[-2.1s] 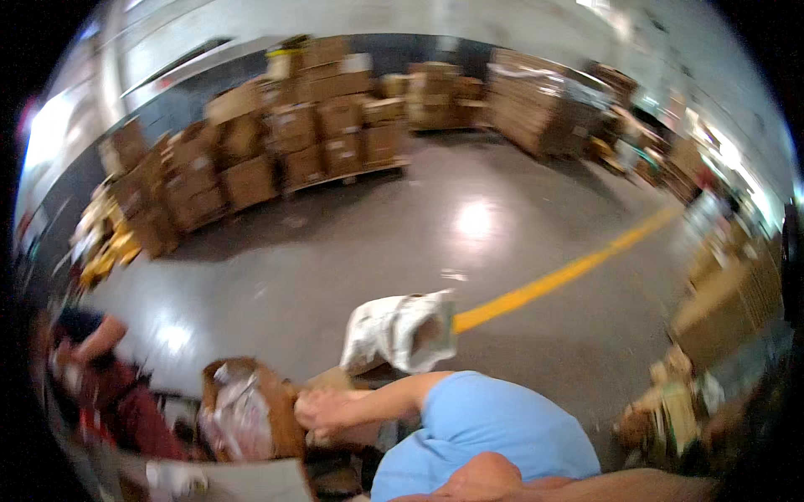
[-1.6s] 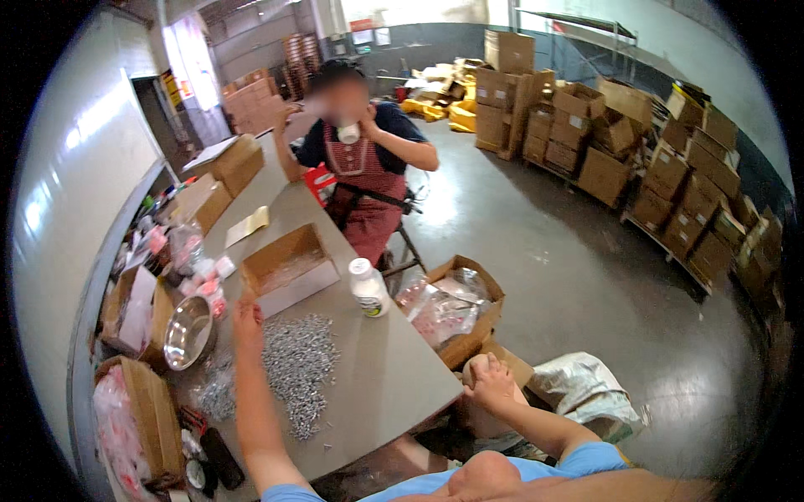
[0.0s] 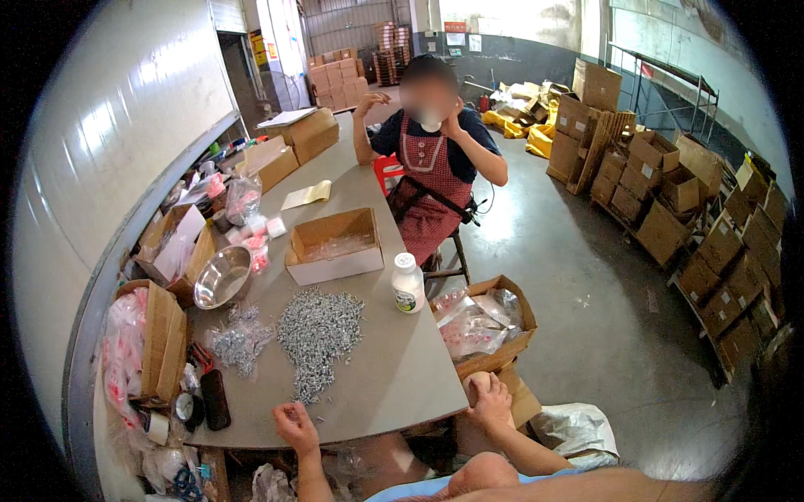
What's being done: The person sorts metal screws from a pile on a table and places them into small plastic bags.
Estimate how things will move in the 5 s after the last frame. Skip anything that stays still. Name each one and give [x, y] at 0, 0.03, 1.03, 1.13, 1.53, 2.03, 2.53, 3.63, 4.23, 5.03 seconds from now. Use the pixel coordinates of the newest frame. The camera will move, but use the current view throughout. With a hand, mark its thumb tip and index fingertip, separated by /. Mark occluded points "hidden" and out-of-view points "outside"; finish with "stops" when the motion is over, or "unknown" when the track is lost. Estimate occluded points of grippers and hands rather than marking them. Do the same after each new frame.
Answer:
small clear plastic bag: [291, 408] [291, 408] [295, 412] [295, 412] [295, 412] [293, 414] [294, 411] [401, 469] stops
left hand: [297, 402]/[292, 407] [297, 402]/[292, 408] [302, 407]/[293, 409] [300, 407]/[293, 410] [300, 407]/[295, 411] [299, 408]/[293, 412] [300, 406]/[296, 412] [409, 467]/[402, 463] [406, 472]/[403, 469] [407, 466]/[406, 462]
right hand: [467, 407]/[477, 381] [467, 407]/[477, 381] [469, 407]/[476, 379] [469, 407]/[477, 379] [470, 408]/[477, 380] [471, 409]/[477, 380] [471, 408]/[477, 380] [356, 392]/[337, 381] [364, 400]/[353, 388] [364, 397]/[358, 385]

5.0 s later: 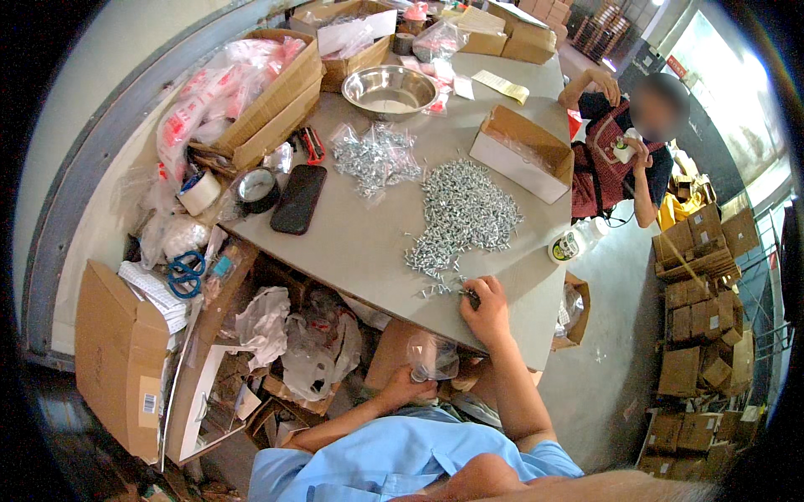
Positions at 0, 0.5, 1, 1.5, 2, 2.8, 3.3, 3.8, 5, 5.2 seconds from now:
small clear plastic bag: [418, 382] [418, 381] [419, 380] [419, 380] [419, 381] [419, 381] [419, 380] [418, 379] [388, 375] [408, 361]
small bunch of metal screws: [450, 290] [440, 290] [445, 288] [441, 294] [440, 329] hidden hidden hidden hidden hidden
left hand: [433, 382]/[431, 376] [429, 381]/[427, 376] [435, 381]/[429, 379] [434, 380]/[430, 375] [434, 382]/[428, 378] [434, 380]/[432, 376] [434, 382]/[428, 377] [431, 377]/[428, 373] [402, 392]/[407, 363] [417, 368]/[415, 342]
right hand: [467, 300]/[470, 285] [447, 339]/[449, 333] [453, 295]/[454, 284] [441, 301]/[440, 291] [438, 328]/[438, 321] [438, 296]/[438, 286] [427, 277]/[436, 270] [416, 294]/[421, 287] [400, 384]/[395, 375] [424, 373]/[425, 365]

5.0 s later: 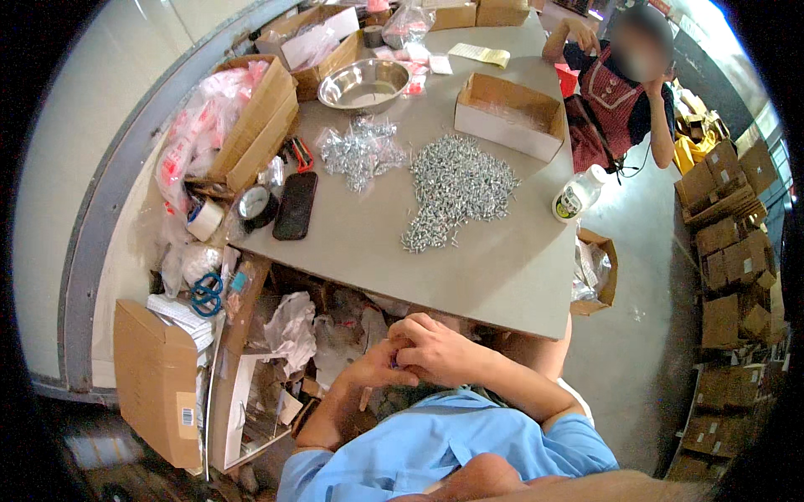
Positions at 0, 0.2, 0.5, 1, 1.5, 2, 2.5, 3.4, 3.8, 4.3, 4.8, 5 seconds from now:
small clear plastic bag: [396, 360] [410, 343] [437, 337] [427, 308] [394, 126] hidden hidden hidden hidden hidden hidden hidden
small clear plastic bag: hidden hidden hidden hidden hidden [493, 122] [489, 88] [463, 105] [426, 168] [433, 271] [437, 361] [439, 360]
left hand: [414, 375]/[420, 346] [422, 350]/[421, 324] [432, 334]/[431, 330] [412, 294]/[409, 297] [451, 125]/[447, 122] [489, 122]/[488, 121] [489, 96]/[489, 83] [460, 100]/[465, 106] [420, 154]/[428, 156] [382, 345]/[391, 343] [455, 360]/[445, 351] [456, 363]/[451, 352]
right hand: [411, 368]/[404, 359] [429, 354]/[430, 346] [447, 339]/[451, 331] [463, 317]/[466, 308] [488, 284]/[492, 280] [481, 294]/[485, 288] [484, 290]/[488, 285] [482, 247]/[491, 215] [466, 261]/[464, 232] [467, 284]/[474, 255] [482, 298]/[482, 274] [478, 295]/[479, 273]

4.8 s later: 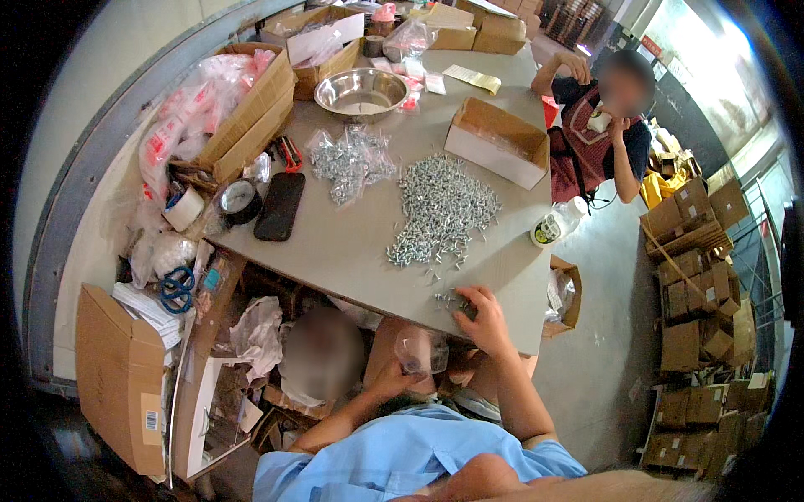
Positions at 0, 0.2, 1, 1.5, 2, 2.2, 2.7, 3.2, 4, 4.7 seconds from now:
right hand: [459, 314]/[460, 291] [456, 310]/[457, 289] [452, 311]/[455, 305] [449, 296]/[449, 278] [437, 327]/[436, 320] [439, 299]/[437, 286] [425, 294]/[425, 284] [456, 269]/[462, 252] [453, 271]/[462, 257] [467, 279]/[469, 269]

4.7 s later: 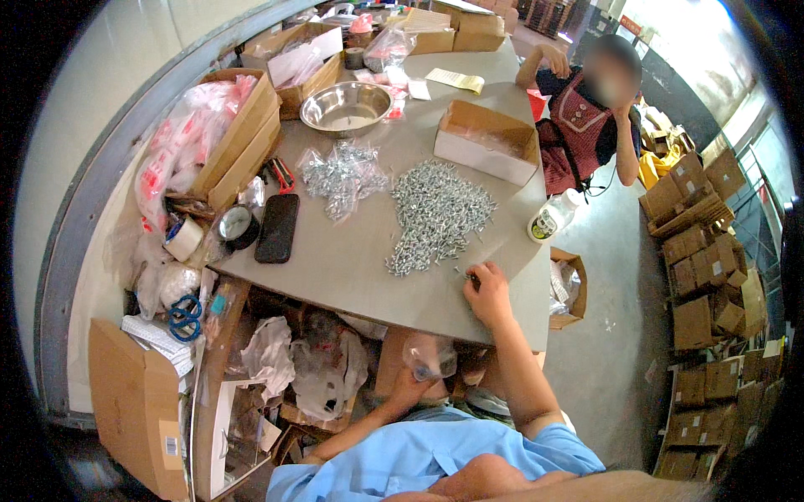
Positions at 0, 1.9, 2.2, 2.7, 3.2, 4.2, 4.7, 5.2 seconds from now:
small clear plastic bag: [420, 379] [414, 381] [390, 377] [423, 345] [370, 193] hidden hidden hidden
small clear plastic bag: hidden hidden hidden hidden hidden [387, 287] [386, 373] [421, 383]
left hand: [437, 375]/[430, 369] [432, 375]/[422, 357] [403, 402]/[410, 375] [422, 347]/[417, 344] [385, 202]/[382, 197] [385, 275]/[388, 277] [388, 372]/[386, 373] [441, 385]/[435, 363]
right hand: [470, 282]/[470, 272] [439, 341]/[442, 335] [407, 392]/[397, 381] [433, 349]/[436, 343] [475, 311]/[480, 310] [447, 268]/[445, 241] [472, 316]/[473, 289] [470, 304]/[468, 280]

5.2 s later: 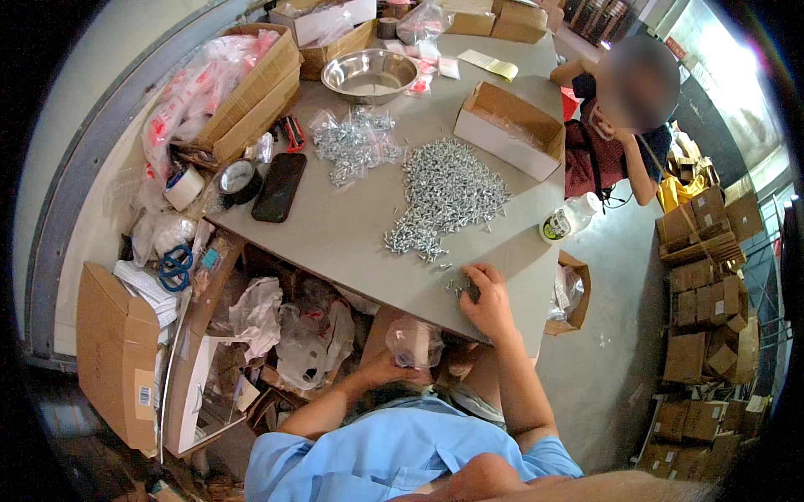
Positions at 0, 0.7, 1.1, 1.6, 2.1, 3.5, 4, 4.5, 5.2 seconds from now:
right hand: [466, 294]/[468, 269] [457, 292]/[458, 281] [460, 315]/[461, 307] [448, 271]/[457, 262] [431, 320]/[433, 310] [437, 263]/[439, 249] [434, 308]/[434, 297] [431, 260]/[440, 245] [435, 278]/[439, 272]

